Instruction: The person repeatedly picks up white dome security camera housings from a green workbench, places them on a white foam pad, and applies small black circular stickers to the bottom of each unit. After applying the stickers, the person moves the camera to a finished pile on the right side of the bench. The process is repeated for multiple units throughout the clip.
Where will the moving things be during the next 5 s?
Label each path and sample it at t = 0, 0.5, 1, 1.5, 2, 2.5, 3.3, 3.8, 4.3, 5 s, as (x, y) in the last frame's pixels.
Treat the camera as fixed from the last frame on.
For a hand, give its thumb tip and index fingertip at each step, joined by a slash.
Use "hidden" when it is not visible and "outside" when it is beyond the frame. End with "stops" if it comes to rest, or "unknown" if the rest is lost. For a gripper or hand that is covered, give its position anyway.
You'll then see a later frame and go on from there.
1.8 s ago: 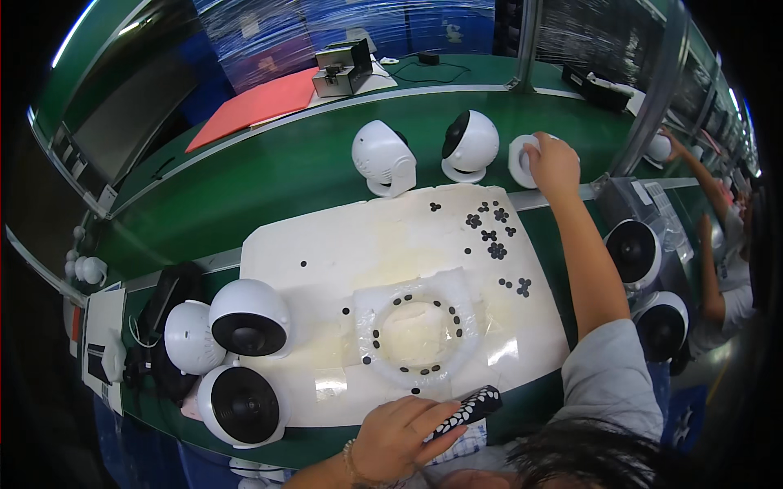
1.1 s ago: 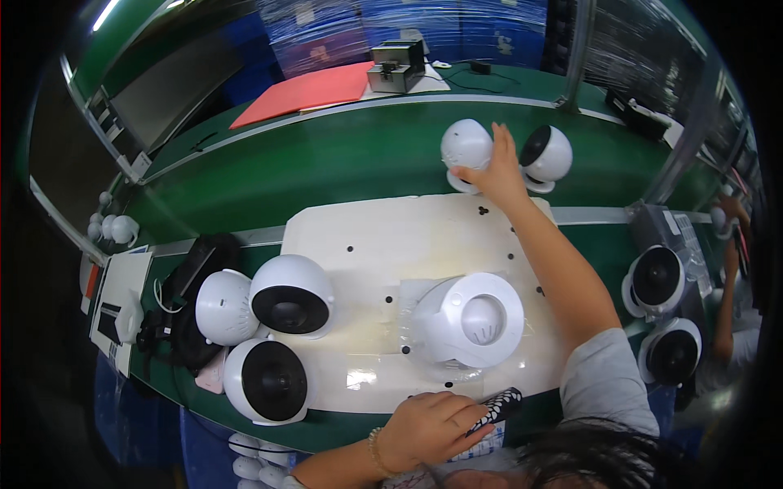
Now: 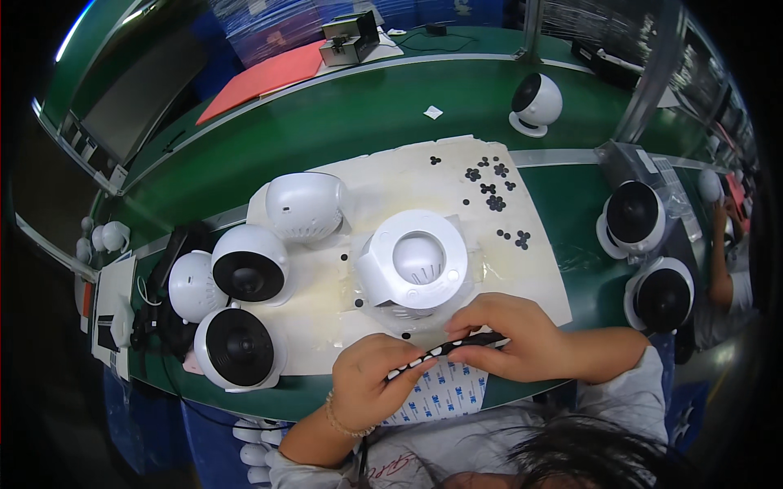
narrow strip of black dot stickers: (445, 350) (427, 358) (438, 366) (439, 372) (425, 366) (435, 362) (437, 356) (440, 349) stops
left hand: (429, 363)/(417, 351) (427, 365)/(418, 354) (438, 375)/(424, 347) (434, 388)/(436, 365) (426, 372)/(421, 361) (429, 372)/(422, 362) (424, 368)/(418, 360) (418, 357)/(414, 346) stops
right hand: (457, 365)/(451, 332) (465, 367)/(460, 358) (458, 371)/(437, 327) (462, 378)/(435, 335) (455, 372)/(436, 333) (452, 373)/(432, 326) (464, 358)/(444, 318) (475, 268)/(470, 195) (454, 241)/(446, 165) (428, 258)/(411, 198)

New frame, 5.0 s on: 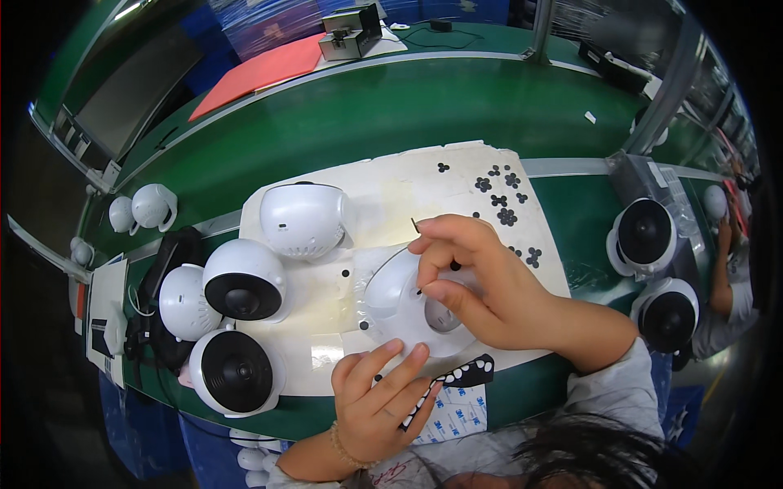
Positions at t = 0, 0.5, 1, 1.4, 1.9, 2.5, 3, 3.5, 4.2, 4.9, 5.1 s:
white dome camera: (416, 300) (407, 299) (418, 297) (420, 297) (429, 301) (429, 304) (427, 303) (427, 301) (451, 199) (545, 111) (545, 111)
white dome camera: (154, 205) (154, 205) (154, 205) (154, 205) (154, 205) (154, 205) (154, 205) (154, 205) (154, 205) (292, 145) (326, 99)
narrow strip of black dot stickers: (450, 379) (446, 377) (453, 373) (450, 374) (446, 380) (432, 383) (453, 368) (453, 366) (444, 378) stops
left hand: (425, 388)/(421, 381) (426, 385)/(422, 377) (426, 382)/(421, 377) (427, 382)/(422, 376) (425, 386)/(418, 384) (426, 384)/(411, 393) (429, 376)/(416, 381) (426, 378)/(417, 379) (435, 387)/(425, 377) (410, 392)/(420, 371) (419, 390)/(420, 372)
right hand: (439, 289)/(424, 227) (446, 308)/(422, 293) (456, 344)/(457, 340) (457, 352)/(455, 338) (469, 393)/(459, 361) (469, 384)/(463, 377) (481, 329)/(474, 319) (479, 330)/(473, 319) (509, 183)/(492, 184) (302, 190)/(300, 184) (339, 144)/(347, 125)

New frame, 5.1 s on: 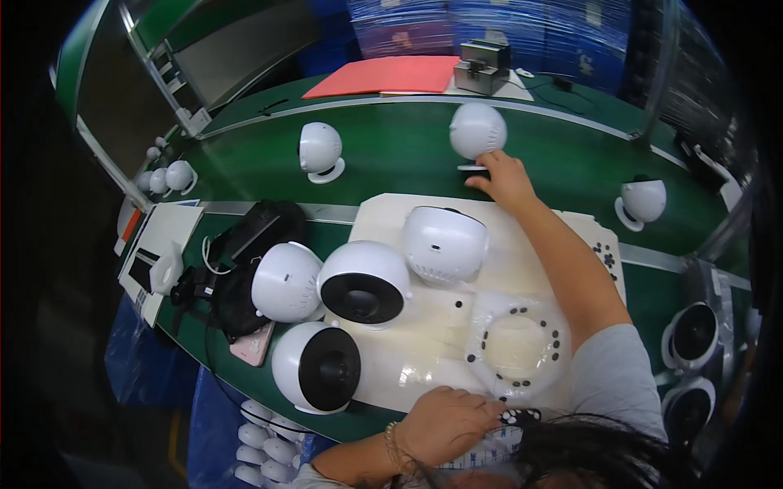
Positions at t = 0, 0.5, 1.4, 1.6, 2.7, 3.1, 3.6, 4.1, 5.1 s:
white dome camera: (477, 134) (563, 344) (538, 343) (538, 343) (538, 343) (537, 342) (540, 347) (533, 350) (533, 343)
narrow strip of black dot stickers: (516, 417) (527, 420) (547, 424) (535, 422) (529, 422) (533, 415) stops
left hand: (493, 423)/(498, 407) (509, 429)/(506, 412) (504, 424)/(505, 419) (503, 425)/(507, 419) (504, 430)/(515, 419) (506, 420)/(513, 413) (500, 425)/(504, 418) (501, 421)/(503, 415) (506, 419)/(504, 415)
right hand: (471, 178)/(481, 163) (592, 304)/(578, 303) (553, 433)/(557, 415) (546, 431)/(547, 406) (546, 440)/(538, 439) (577, 368)/(596, 325) (574, 326)/(587, 263) (551, 345)/(549, 308) (552, 388)/(550, 385)

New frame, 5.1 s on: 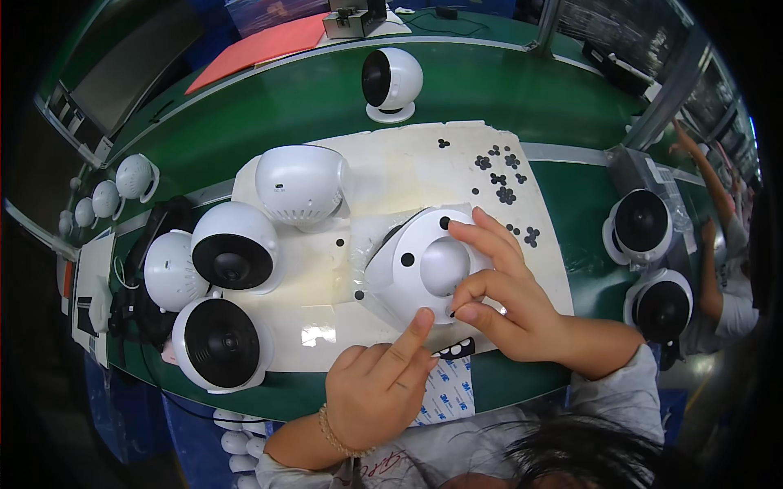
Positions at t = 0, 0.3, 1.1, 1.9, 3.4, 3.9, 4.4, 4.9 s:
white dome camera: (423, 267) (427, 267) (431, 267) (432, 267) (438, 265) (444, 243) (452, 87) (586, 103)
white dome camera: (391, 82) (391, 82) (391, 82) (391, 82) (391, 82) (391, 82) (391, 82) (542, 106)
narrow strip of black dot stickers: (454, 350) (457, 350) (458, 349) (441, 359) (459, 354) (457, 371) (450, 364) (459, 358)
left hand: (425, 361)/(418, 357) (427, 360)/(419, 356) (426, 360)/(418, 357) (432, 358)/(418, 359) (433, 358)/(420, 360) (431, 367)/(417, 366) (425, 374)/(417, 367) (446, 373)/(438, 355)
right hand: (462, 315)/(461, 311) (464, 318)/(462, 311) (465, 318)/(462, 308) (468, 368)/(457, 357) (495, 288)/(492, 276) (497, 202)/(480, 206) (478, 119)/(477, 118) (549, 102)/(552, 93)

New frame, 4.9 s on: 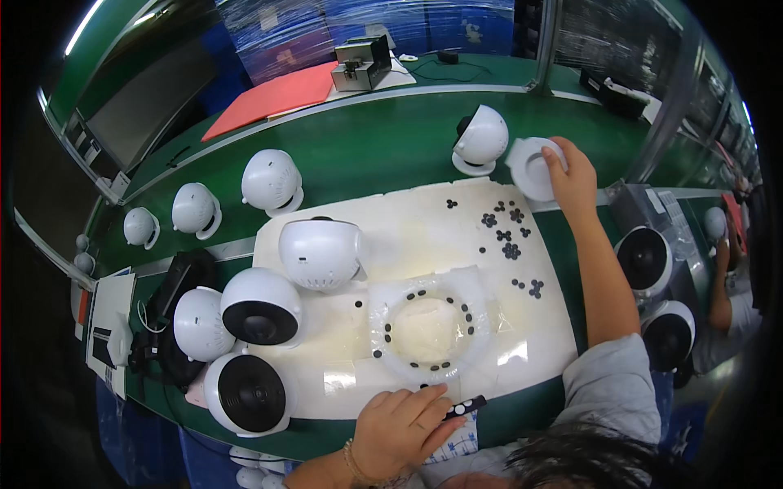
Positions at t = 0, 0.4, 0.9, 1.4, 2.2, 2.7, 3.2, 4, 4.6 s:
white dome camera: (538, 167) (443, 325) (436, 323) (436, 330) stops
white dome camera: (270, 181) (270, 181) (270, 181) (270, 181) (270, 181) (270, 181) (270, 181) (460, 145) (611, 198)
narrow strip of black dot stickers: (464, 407) (462, 397) (458, 402) (439, 393) (437, 418) hidden hidden hidden hidden
large sheet of black dot stickers: (455, 438) (455, 438) (455, 438) (455, 438) (455, 438) outside outside (412, 447) (402, 443)
left hand: (453, 420)/(445, 405) (448, 408)/(442, 394) (440, 408)/(437, 397) (433, 398)/(415, 357) (424, 425)/(428, 387) (139, 472)/(150, 488) outside (376, 448)/(354, 436) (371, 438)/(360, 419)
right hand: (548, 152)/(551, 142) (450, 293)/(439, 271) (486, 414)/(485, 413) (476, 294)/(467, 292) (489, 342)/(483, 288) (385, 488)/(348, 434) (443, 482)/(415, 435) (441, 138)/(488, 110) (607, 180)/(632, 167)

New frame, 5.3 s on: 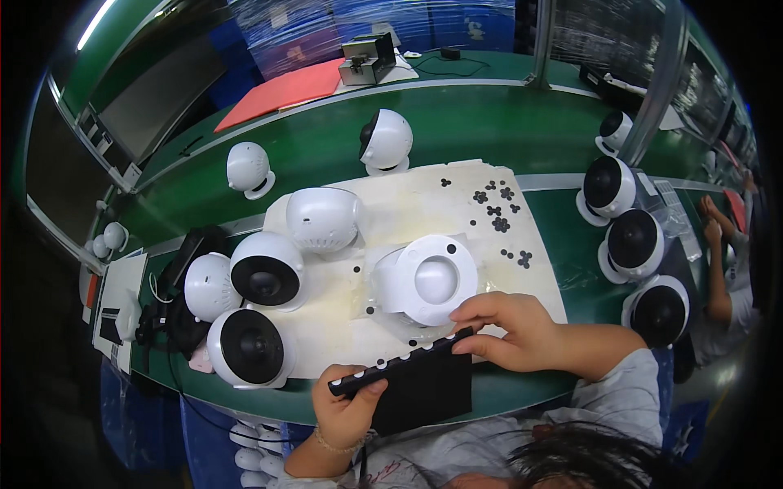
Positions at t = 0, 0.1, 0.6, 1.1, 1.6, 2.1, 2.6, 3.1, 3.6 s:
white dome camera: (426, 280) (426, 280) (426, 280) (426, 280) (422, 289) (416, 288) (425, 289) (437, 289) (439, 290)
large sheet of black dot stickers: (416, 383) (417, 385) (425, 389) (424, 394) (444, 387) (445, 390) stops
left hand: (380, 383)/(363, 376) (383, 380)/(367, 374) (397, 378)/(383, 369) (404, 379)/(397, 367) (412, 377)/(417, 360) (405, 377)/(416, 357) (406, 375)/(413, 354) (416, 371)/(421, 352) (421, 364)/(425, 349)
right hand: (460, 353)/(449, 320) (466, 347)/(459, 324) (479, 349)/(465, 341) (473, 376)/(454, 375) (437, 265)/(422, 200) (437, 271)/(410, 231) (454, 316)/(442, 271) (458, 332)/(445, 314) (487, 303)/(487, 301)

